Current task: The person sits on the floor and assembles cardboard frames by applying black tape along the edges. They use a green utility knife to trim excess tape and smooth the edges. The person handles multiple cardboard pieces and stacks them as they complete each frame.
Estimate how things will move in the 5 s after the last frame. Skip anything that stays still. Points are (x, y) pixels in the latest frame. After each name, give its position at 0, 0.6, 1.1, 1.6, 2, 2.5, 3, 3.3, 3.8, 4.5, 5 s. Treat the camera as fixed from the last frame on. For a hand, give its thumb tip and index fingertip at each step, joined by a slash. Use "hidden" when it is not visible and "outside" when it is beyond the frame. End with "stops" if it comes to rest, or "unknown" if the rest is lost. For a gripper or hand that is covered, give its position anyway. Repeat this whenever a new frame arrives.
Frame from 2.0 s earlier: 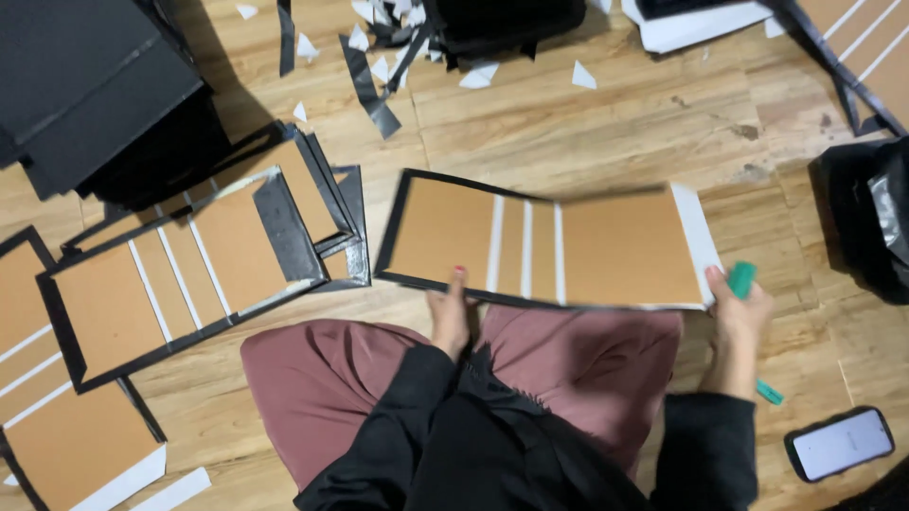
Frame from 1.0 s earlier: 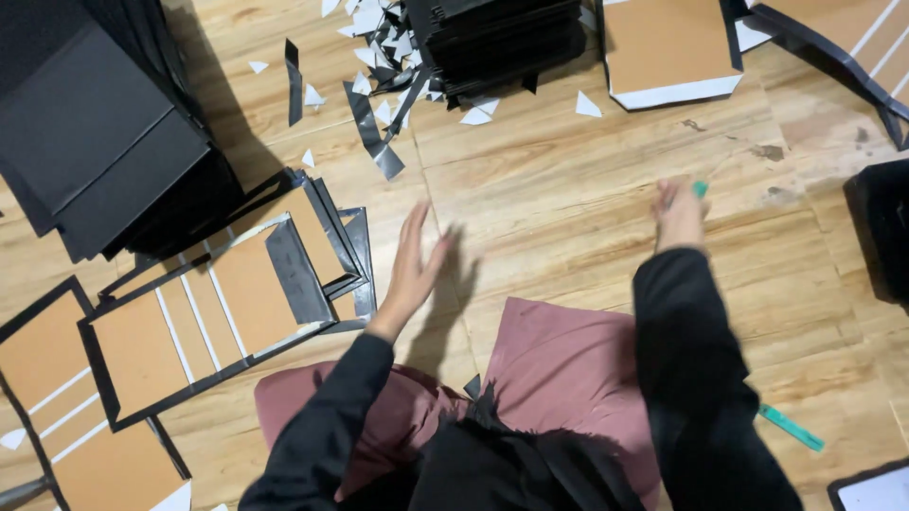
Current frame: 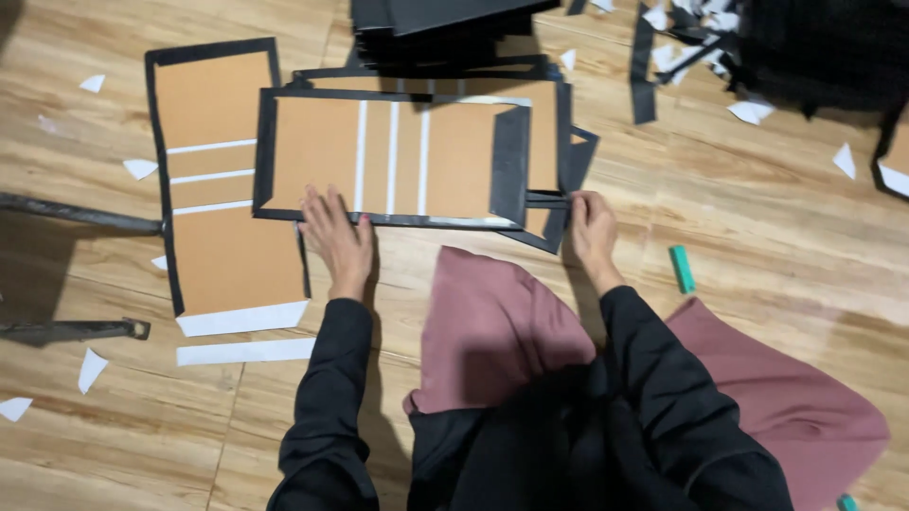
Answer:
stack of black-edged cardboard frames: (401, 159) (427, 133) (424, 136) (441, 155) (448, 161) (569, 223) (570, 226) (574, 226) (558, 169) (563, 202) (547, 198)
left hand: (366, 218)/(331, 188) (393, 176)/(361, 145) (396, 176)/(366, 146) (411, 187)/(385, 153) (410, 188)/(384, 157) (463, 190)/(421, 167) (478, 188)/(437, 174) (472, 197)/(441, 185) (419, 196)/(402, 176) (531, 201)/(521, 118) (542, 201)/(576, 155)
right hand: (578, 198)/(575, 196) (551, 164)/(582, 150) (545, 131)/(574, 140) (557, 178)/(587, 196) (560, 180)/(575, 176) (691, 255)/(710, 249) (699, 264)/(711, 255) (703, 270)/(721, 256) (708, 238)/(739, 218) (680, 240)/(737, 213) (652, 251)/(670, 234)

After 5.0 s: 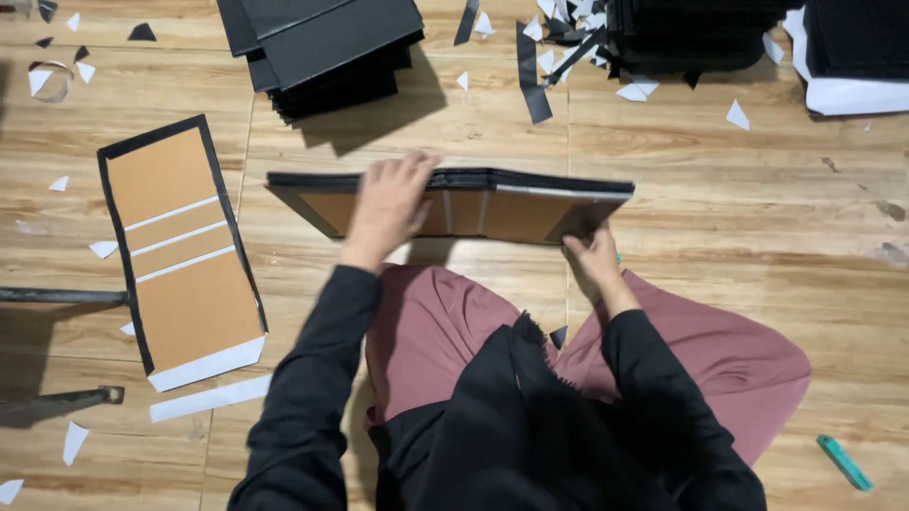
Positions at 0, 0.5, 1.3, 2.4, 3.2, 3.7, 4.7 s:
green utility knife: (605, 245) (605, 245) (605, 245) (671, 234) (628, 237) (616, 237) (576, 146)
stack of black-edged cardboard frames: (454, 204) (439, 198) (474, 185) (531, 201) (505, 204) (487, 204) (494, 201)
left hand: (428, 205)/(438, 159) (355, 185)/(348, 157) (374, 232)/(345, 222) (426, 223)/(400, 201) (388, 238)/(367, 225) (353, 243)/(330, 227) (553, 240)/(563, 209)
right hand: (565, 233)/(579, 214) (569, 236)/(584, 219) (591, 256)/(611, 221) (637, 246)/(660, 254) (615, 245)/(627, 221) (599, 242)/(606, 218) (573, 156)/(577, 140)

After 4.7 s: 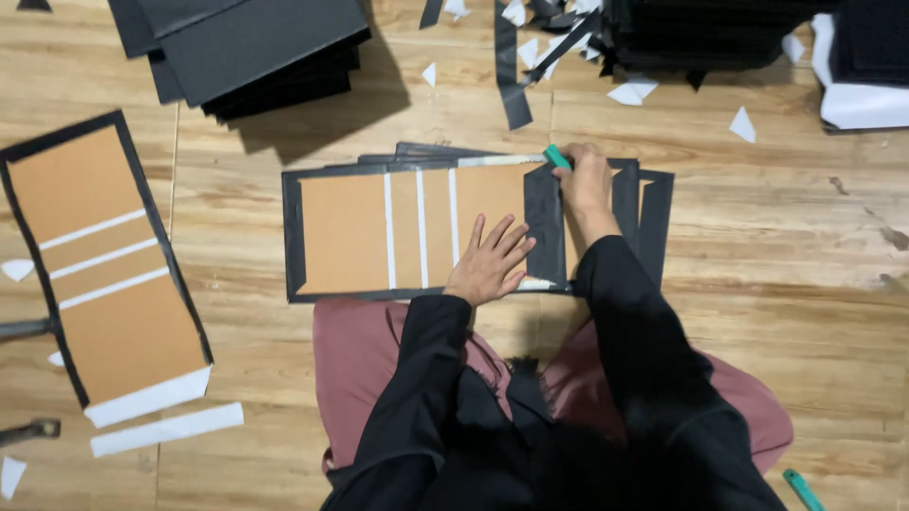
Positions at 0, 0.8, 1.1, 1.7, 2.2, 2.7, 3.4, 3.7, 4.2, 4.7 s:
green utility knife: (558, 159) (557, 249) (554, 188) (632, 267) (647, 265) (605, 280) (584, 293) (586, 290) (619, 279) (616, 292)
left hand: (526, 275)/(537, 241) (527, 279)/(529, 248) (526, 281)/(527, 241) (514, 306)/(523, 247) (596, 305)/(598, 261) (588, 302)/(582, 296) (582, 302)/(580, 294) (584, 300)/(580, 291) (597, 291)/(582, 281) (593, 288)/(587, 280)
right hand: (554, 171)/(559, 153) (560, 256)/(561, 239) (558, 199)/(558, 186) (628, 280)/(640, 263) (646, 273)/(651, 261) (594, 291)/(607, 277) (599, 289)/(598, 293) (604, 287)/(603, 287) (604, 284)/(607, 287) (607, 298)/(611, 285)

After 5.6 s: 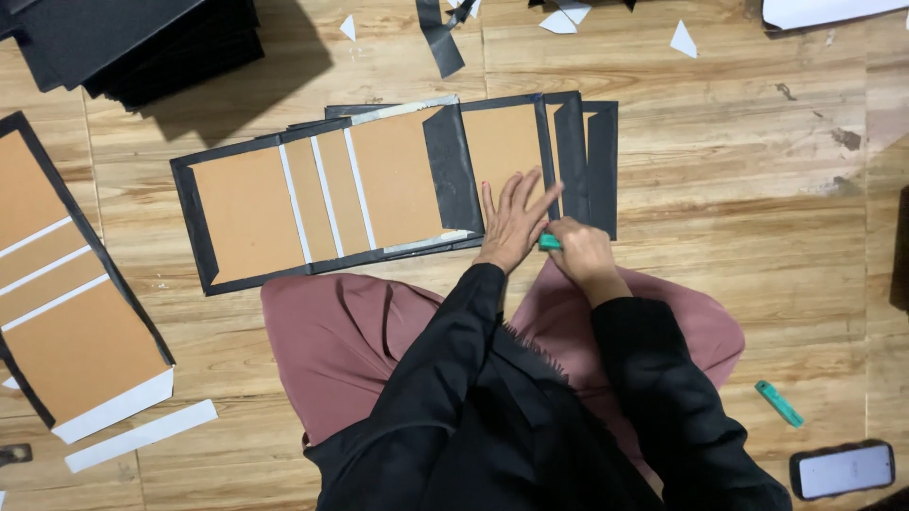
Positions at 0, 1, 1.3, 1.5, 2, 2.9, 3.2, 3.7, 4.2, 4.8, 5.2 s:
green utility knife: (550, 241) (534, 221) (544, 232) (539, 218) (554, 233) (629, 208) (721, 207) (799, 146) stops
stack of black-edged cardboard frames: (395, 189) (385, 185) (385, 185) (386, 184) (388, 184) (379, 181) (378, 185) (360, 183) (447, 177) (455, 169) (454, 176)
left hand: (547, 219)/(561, 187) (521, 219)/(529, 208) (521, 220)/(529, 207) (519, 218)/(529, 207) (521, 226)/(530, 209) (517, 226)/(519, 196) (285, 209)/(279, 190) (190, 252)/(158, 254) (313, 203)/(287, 202) (319, 166)/(296, 179) (318, 172)/(295, 182)
right hand: (549, 243)/(549, 234) (536, 235)/(536, 221) (547, 243)/(547, 231) (538, 229)/(540, 214) (548, 246)/(554, 230) (607, 232)/(640, 211) (633, 230)/(684, 232) (429, 189)/(451, 186) (586, 184)/(611, 171) (566, 154)/(602, 163) (552, 165)/(591, 167)

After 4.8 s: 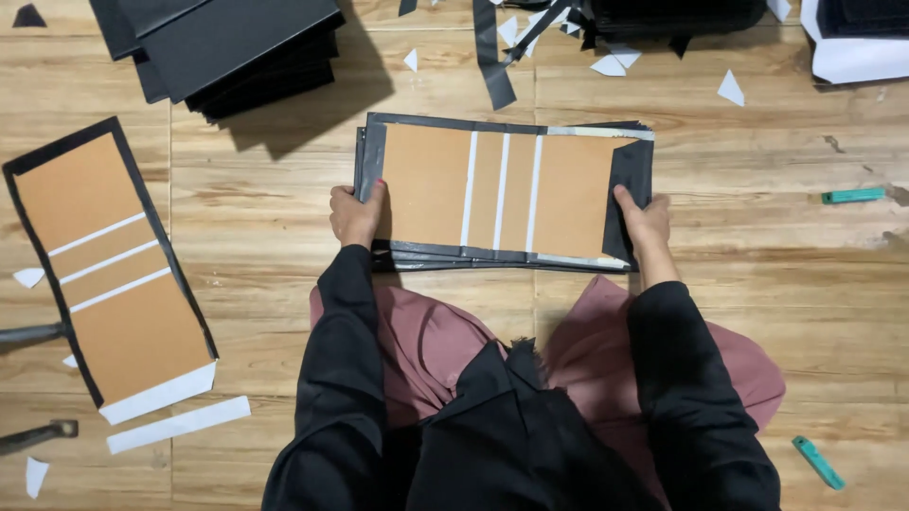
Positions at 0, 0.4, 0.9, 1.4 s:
stack of black-edged cardboard frames: (504, 193) (502, 200) (502, 196) (473, 231)
left hand: (376, 182)/(352, 192) (373, 187)/(350, 195) (356, 214)/(338, 200) (340, 276)/(301, 237)
right hand: (614, 186)/(648, 198) (600, 197)/(637, 201) (637, 232)/(661, 222) (604, 267)/(632, 279)

